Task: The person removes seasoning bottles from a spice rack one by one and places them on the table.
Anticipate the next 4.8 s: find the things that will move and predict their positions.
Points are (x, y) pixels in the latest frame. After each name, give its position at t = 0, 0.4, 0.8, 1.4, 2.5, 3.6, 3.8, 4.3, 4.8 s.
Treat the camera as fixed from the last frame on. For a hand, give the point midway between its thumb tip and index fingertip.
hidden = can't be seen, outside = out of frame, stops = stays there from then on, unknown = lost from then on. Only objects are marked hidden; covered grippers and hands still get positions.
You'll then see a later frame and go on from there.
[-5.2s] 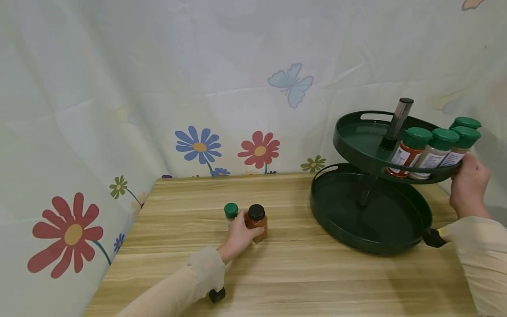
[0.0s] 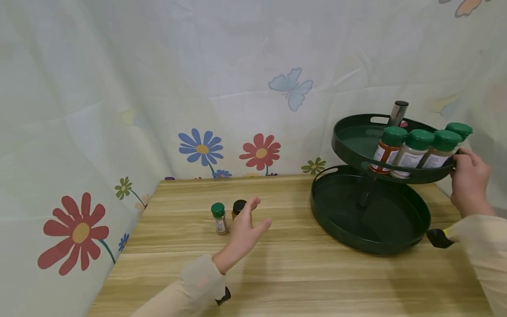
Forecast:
left hand: (269, 205) (275, 205) (277, 207) (272, 209) (286, 203) (306, 177) (311, 171) (323, 161) (332, 156)
right hand: (453, 150) (451, 154) (451, 158) (452, 158) (445, 158) (458, 155) (457, 155) (446, 155) (445, 157)

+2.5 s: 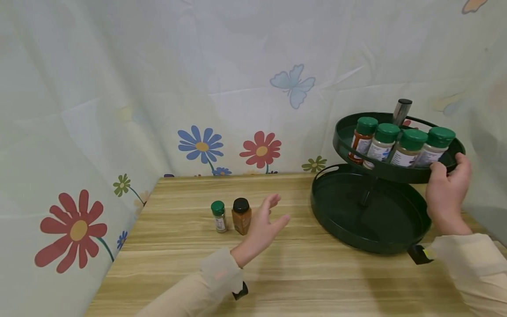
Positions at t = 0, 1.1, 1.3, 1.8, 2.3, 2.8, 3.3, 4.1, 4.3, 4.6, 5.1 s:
left hand: (287, 201) (307, 176) (312, 170) (324, 160) (333, 154) (339, 149) (347, 143) (355, 138) (359, 139) (364, 141) (364, 140)
right hand: (448, 158) (461, 154) (460, 154) (449, 155) (448, 157) (449, 157) (455, 153) (461, 154) stops

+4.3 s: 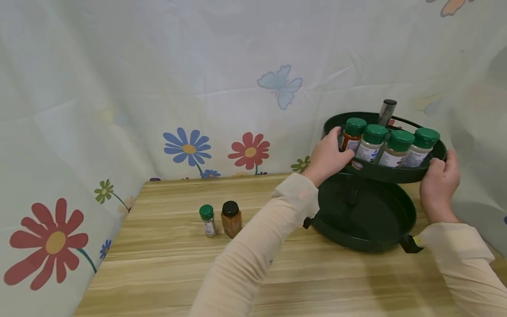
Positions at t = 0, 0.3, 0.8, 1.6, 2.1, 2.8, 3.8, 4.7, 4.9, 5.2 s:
green-capped red spice bottle: (352, 138) (351, 138) (352, 139) (353, 129) (355, 124) (347, 120) (320, 147) (294, 179) (290, 185) (283, 194)
left hand: (347, 139) (352, 141) (353, 141) (355, 131) (357, 126) (351, 124) (326, 147) (302, 177) (298, 182) (291, 191)

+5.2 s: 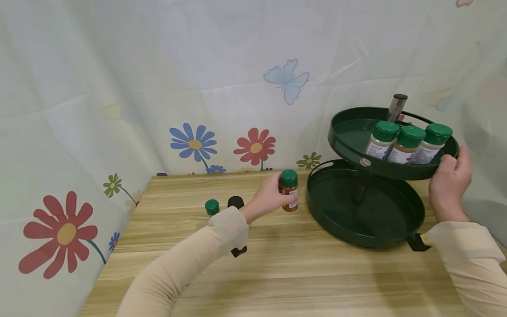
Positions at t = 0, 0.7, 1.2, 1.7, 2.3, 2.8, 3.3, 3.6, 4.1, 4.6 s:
green-capped red spice bottle: (289, 190) (276, 206) (270, 210) (264, 214) (262, 215) (262, 215) (263, 215) (263, 216) (269, 216) (269, 216)
left hand: (297, 188) (284, 203) (278, 206) (272, 210) (269, 212) (268, 213) (268, 213) (267, 213) (266, 213) (266, 209)

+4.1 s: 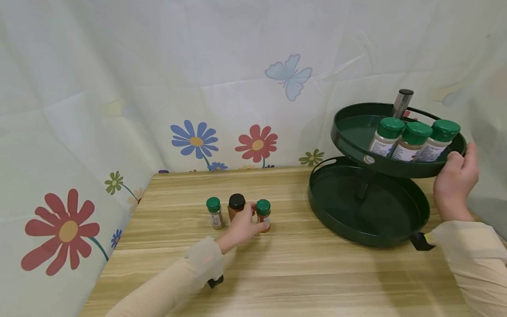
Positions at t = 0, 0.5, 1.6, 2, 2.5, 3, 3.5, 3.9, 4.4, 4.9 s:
left hand: (267, 211) (267, 207) (273, 193) (282, 189) (293, 186) (309, 186) (323, 179) (331, 171) (340, 165) (354, 155)

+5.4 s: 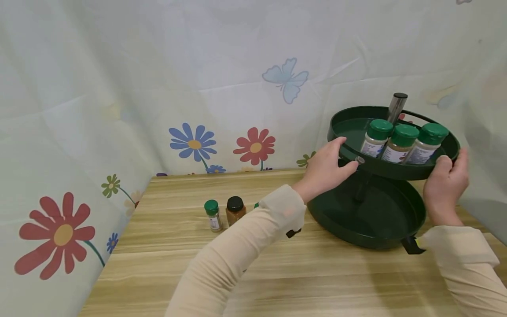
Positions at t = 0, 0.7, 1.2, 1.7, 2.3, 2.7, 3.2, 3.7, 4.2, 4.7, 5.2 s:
green-capped white seasoning bottle: (375, 141) (375, 141) (375, 141) (375, 141) (375, 141) (374, 131) (376, 127) (364, 134) (350, 147) (341, 169) (326, 185)
left hand: (353, 150) (363, 145) (373, 148) (375, 149) (375, 147) (376, 137) (379, 132) (367, 139) (354, 150) (347, 168) (332, 183)

